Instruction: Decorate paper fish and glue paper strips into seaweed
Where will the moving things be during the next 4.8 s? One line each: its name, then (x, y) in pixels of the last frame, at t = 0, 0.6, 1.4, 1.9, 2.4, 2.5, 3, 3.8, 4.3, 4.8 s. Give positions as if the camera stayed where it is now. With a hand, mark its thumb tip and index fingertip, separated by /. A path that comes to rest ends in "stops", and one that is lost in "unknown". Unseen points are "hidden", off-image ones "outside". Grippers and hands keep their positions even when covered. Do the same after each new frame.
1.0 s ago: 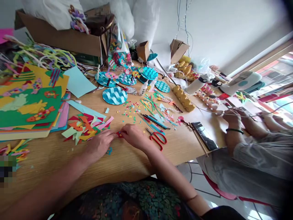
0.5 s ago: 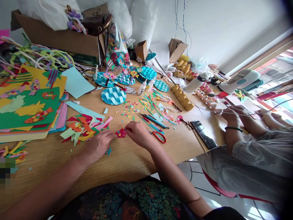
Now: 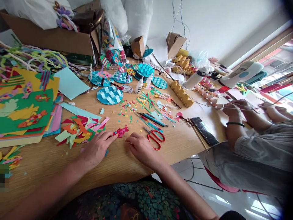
left hand: (108, 140)/(118, 136) (107, 142)/(118, 136) (108, 141)/(119, 135) (107, 142)/(118, 136) (109, 141)/(118, 136) (109, 140)/(118, 135) (107, 141)/(118, 136) (105, 141)/(117, 135) (104, 142)/(117, 135) (103, 145)/(115, 138)
right hand: (129, 142)/(125, 144) (125, 148)/(121, 148) (125, 148)/(121, 148) (131, 134)/(125, 132) (132, 135)/(126, 134) (132, 135)/(126, 134) (131, 135)/(126, 134) (132, 135)/(126, 134) (131, 135)/(126, 134) (138, 115)/(135, 116)

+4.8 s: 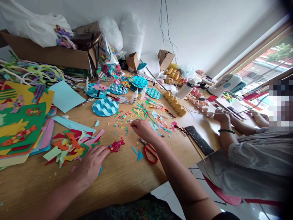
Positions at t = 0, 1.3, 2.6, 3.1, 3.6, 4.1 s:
left hand: (97, 161)/(110, 152) (108, 139)/(112, 138) (118, 125)/(118, 127) (117, 126)/(117, 127) (118, 127)/(117, 129) (116, 125)/(115, 127)
right hand: (134, 126)/(130, 128) (120, 121)/(122, 124) (119, 126)/(116, 127) (118, 126)/(118, 129) stops

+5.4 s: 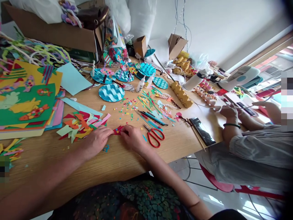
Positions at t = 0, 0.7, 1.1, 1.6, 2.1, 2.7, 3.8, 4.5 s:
tiny paper dot: hidden hidden hidden hidden hidden (120, 115) (116, 122) (119, 125)
left hand: (107, 135)/(115, 136) (108, 135)/(115, 135) (108, 136)/(115, 136) (105, 136)/(116, 134) (107, 135)/(116, 135) (106, 135)/(116, 135) (117, 123)/(118, 126) (119, 126)/(120, 127)
right hand: (122, 132)/(121, 135) (120, 133)/(119, 135) (120, 133)/(120, 134) (132, 121)/(131, 123) (128, 110)/(127, 110) (123, 116)/(121, 118) (117, 123)/(118, 125) (118, 125)/(122, 125)

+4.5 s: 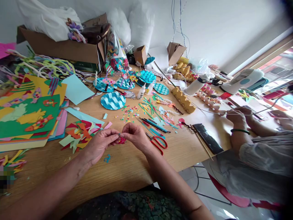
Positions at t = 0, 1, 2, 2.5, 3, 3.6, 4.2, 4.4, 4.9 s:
left hand: (120, 136)/(121, 137) (120, 137)/(119, 141) (110, 143)/(117, 144) (111, 145)/(117, 145) (110, 145)/(116, 146) (109, 145)/(117, 145) stops
right hand: (119, 135)/(123, 134) (122, 138)/(122, 139) (122, 143)/(121, 145) (122, 142)/(121, 144) (122, 142)/(120, 143) (122, 142)/(121, 144) (123, 147)/(117, 144) stops

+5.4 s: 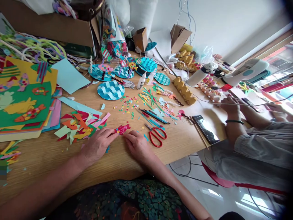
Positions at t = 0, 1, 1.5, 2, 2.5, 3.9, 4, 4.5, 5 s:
tiny green paper dot: hidden hidden hidden hidden hidden (121, 119) (121, 121) (122, 124) (122, 127)
left hand: (111, 137)/(119, 134) (107, 137)/(117, 134) (106, 136)/(116, 133) (110, 134)/(117, 134) (107, 131)/(114, 131) (117, 124)/(119, 122) (121, 123)/(122, 124) (121, 126)/(120, 129) (120, 128)/(120, 130)
right hand: (128, 140)/(121, 137) (123, 139)/(116, 137) (140, 134)/(136, 134) (145, 122)/(142, 124) (132, 113)/(129, 113) (122, 119)/(125, 121) (121, 121)/(124, 123) (124, 125)/(124, 126) (125, 128)/(124, 131)

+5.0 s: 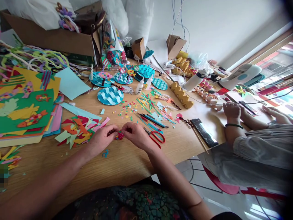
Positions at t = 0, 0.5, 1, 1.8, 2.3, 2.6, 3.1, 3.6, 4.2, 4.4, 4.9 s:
left hand: (118, 132)/(119, 134) (110, 137)/(117, 136) (110, 138)/(117, 138) (111, 138)/(117, 139) (109, 138)/(117, 138) (109, 138)/(117, 138) (109, 139)/(118, 139) (112, 140)/(121, 138) (108, 141)/(118, 139) (108, 141)/(118, 139) (106, 140)/(118, 138)
right hand: (123, 132)/(123, 135) (122, 136)/(121, 138) (121, 136)/(121, 138) (122, 137)/(122, 137) (122, 138)/(118, 138) (123, 138)/(118, 137) (124, 137)/(119, 137) (123, 137)/(119, 138) (124, 137)/(119, 137) (124, 137)/(119, 138) (137, 128)/(133, 127)

